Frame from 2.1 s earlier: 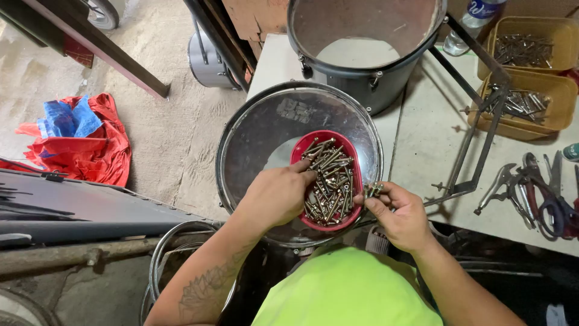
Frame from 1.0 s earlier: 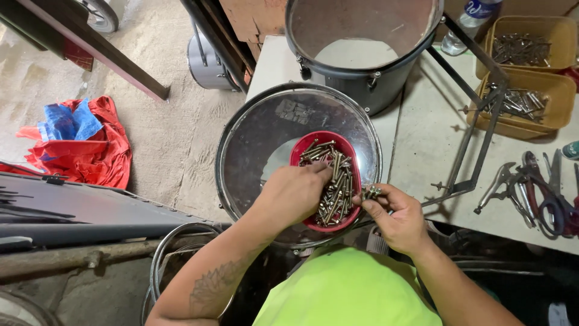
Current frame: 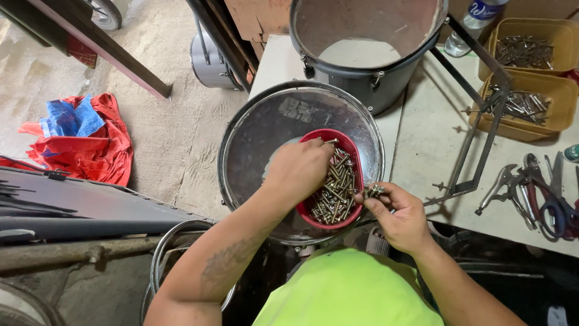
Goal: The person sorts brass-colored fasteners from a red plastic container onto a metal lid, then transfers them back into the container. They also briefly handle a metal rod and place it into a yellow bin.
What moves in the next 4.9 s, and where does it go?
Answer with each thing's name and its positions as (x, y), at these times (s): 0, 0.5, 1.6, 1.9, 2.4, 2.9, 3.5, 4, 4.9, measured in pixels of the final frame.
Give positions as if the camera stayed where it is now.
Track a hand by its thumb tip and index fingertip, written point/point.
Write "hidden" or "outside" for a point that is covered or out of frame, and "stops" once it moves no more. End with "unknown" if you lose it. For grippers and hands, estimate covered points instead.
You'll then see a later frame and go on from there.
left hand: (322, 159)/(324, 158) (327, 168)/(328, 154) (322, 173)/(337, 163) (298, 176)/(296, 171) (304, 165)/(302, 162) (298, 163)/(304, 159) (299, 166)/(300, 163) (295, 159)/(289, 160) (296, 192)/(284, 205)

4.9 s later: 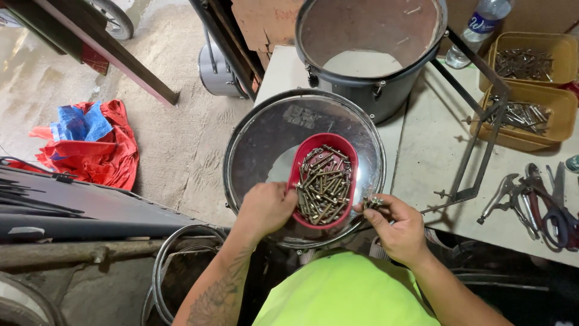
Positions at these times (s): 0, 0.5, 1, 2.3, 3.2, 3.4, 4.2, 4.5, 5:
pile of brass-colored screws: (323, 185) (308, 178) (317, 177) (337, 176) stops
bunch of silver bolts: (374, 204) (385, 205) (377, 198) (367, 198) (386, 188) stops
small bunch of brass-colored screws: hidden hidden (286, 147) hidden (255, 152) (269, 162) hidden hidden hidden
left hand: (298, 194)/(287, 207) (282, 172)/(273, 172) (297, 150)/(298, 145) (330, 179)/(319, 172) (272, 144)/(273, 146) (285, 155)/(287, 150) (311, 181)/(320, 185) (300, 168)/(305, 164) (294, 172)/(295, 176)
right hand: (367, 212)/(366, 201) (376, 213)/(378, 201) (368, 200)/(371, 195) (357, 201)/(359, 193) (376, 194)/(378, 183) stops

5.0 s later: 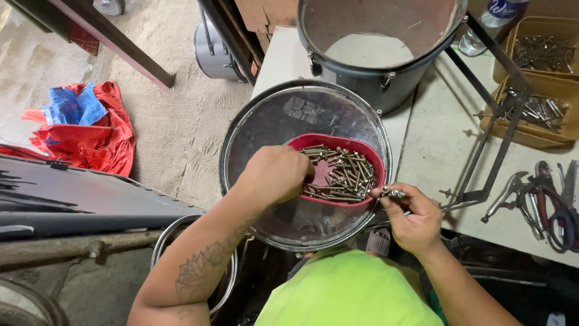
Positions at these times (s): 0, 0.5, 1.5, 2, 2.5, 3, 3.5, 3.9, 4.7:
bunch of silver bolts: (394, 194) (393, 193) (393, 193) (394, 193) (394, 195) (394, 194) (394, 194) (425, 181) (505, 183)
small bunch of brass-colored screws: hidden hidden hidden (319, 149) (319, 156) (299, 164) (301, 167) (359, 179) (506, 190)
left hand: (294, 172)/(295, 176) (301, 166)/(302, 163) (334, 182)/(329, 177) (330, 157)/(340, 150) (325, 161)/(330, 152) (321, 166)/(330, 151) (327, 169)/(335, 155) (388, 188)/(392, 175) (519, 192)/(501, 184)
right hand: (379, 197)/(383, 189) (380, 197)/(382, 189) (380, 197)/(384, 189) (379, 198)/(384, 190) (380, 198)/(384, 190) (380, 198)/(384, 190) (381, 198)/(384, 191) (417, 190)/(414, 184) (500, 191)/(492, 183)

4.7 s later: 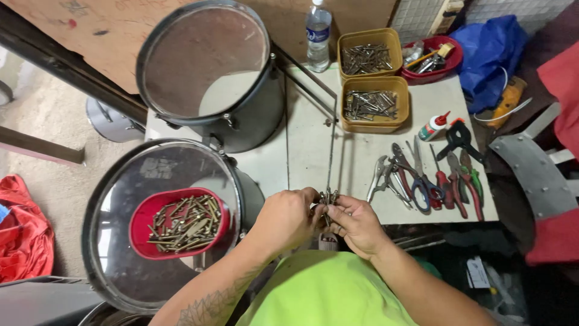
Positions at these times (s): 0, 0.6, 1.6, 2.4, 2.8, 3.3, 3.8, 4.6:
bunch of silver bolts: (329, 198) (357, 177) (381, 147) (390, 130) (391, 116) (392, 115) (389, 114) (394, 119)
small bunch of brass-colored screws: (315, 208) hidden (305, 214) (297, 214) (289, 220) stops
left hand: (320, 209)/(314, 203) (330, 211)/(323, 206) (305, 202)/(315, 201) (292, 203)/(305, 199) (284, 208)/(297, 205) (286, 209)/(298, 204) (287, 208)/(298, 204) (288, 212)/(299, 203)
right hand: (326, 207)/(321, 201) (360, 179)/(357, 176) (380, 150)/(377, 148) (389, 123)/(388, 120) (388, 115)/(390, 108) (390, 114)/(396, 104) (395, 118)/(390, 102) (400, 109)/(392, 103)

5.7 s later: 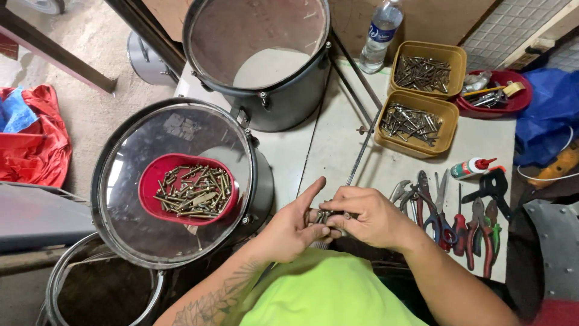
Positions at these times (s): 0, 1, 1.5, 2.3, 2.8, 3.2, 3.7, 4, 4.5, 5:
red oval plastic container: (188, 189) (188, 189) (188, 189) (209, 192) (192, 191) (184, 170) (182, 155) (182, 159) (166, 165) (148, 155)
pile of brass-colored screws: (194, 191) (194, 191) (194, 191) (215, 193) (199, 190) (191, 171) (196, 168) (198, 178) (182, 196) (185, 177)
small bunch of brass-colored screws: (322, 216) (408, 157) (359, 177) (253, 218) (231, 207) hidden hidden hidden hidden hidden
left hand: (327, 231)/(322, 182) (311, 212)/(313, 199) (244, 216)/(247, 198) (145, 197)/(143, 191) (129, 205)/(125, 200) (128, 197)/(112, 196) (127, 193)/(107, 194) (128, 201)/(111, 200) (116, 210)/(104, 209) (93, 208)/(76, 204)
right hand: (327, 219)/(319, 207) (397, 157)/(397, 151) (444, 123)/(441, 127) (231, 218)/(245, 223) (211, 214)/(219, 220) (205, 192)/(217, 189) (221, 167)/(235, 164) (224, 173)/(228, 156) (230, 186)/(230, 179) (232, 184)/(233, 177)

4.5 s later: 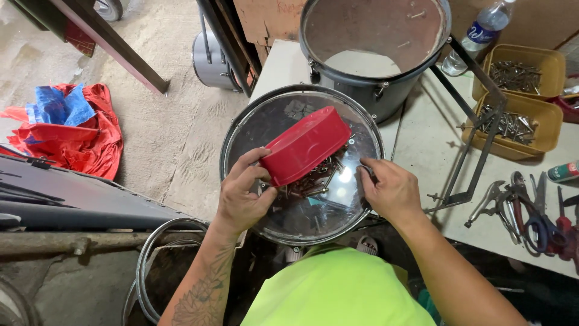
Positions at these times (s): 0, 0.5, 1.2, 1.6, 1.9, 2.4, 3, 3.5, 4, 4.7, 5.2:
red oval plastic container: (305, 146) (300, 134) (323, 153) (430, 170) (467, 159) (458, 145) (457, 143) (454, 146) (447, 150) (437, 161) (439, 164)
pile of brass-colored screws: (309, 178) (312, 160) stops
left hand: (273, 183)/(269, 180) (263, 177)/(260, 170) (268, 168)/(267, 158) (282, 186)/(283, 172) (252, 186)/(254, 179) (253, 190)/(257, 176) (266, 203)/(272, 191) (279, 207)/(280, 195) (288, 201)/(282, 201) (284, 205)/(275, 204) (284, 207)/(279, 201)
right hand: (360, 170)/(361, 163) (364, 168)/(364, 161) (396, 169)/(375, 162) (473, 195)/(445, 187) (512, 195)/(465, 187) (500, 179)/(458, 183) (494, 178)/(451, 177) (488, 180)/(450, 179) (476, 184)/(453, 192) (464, 196)/(444, 192) (469, 199)/(448, 195)

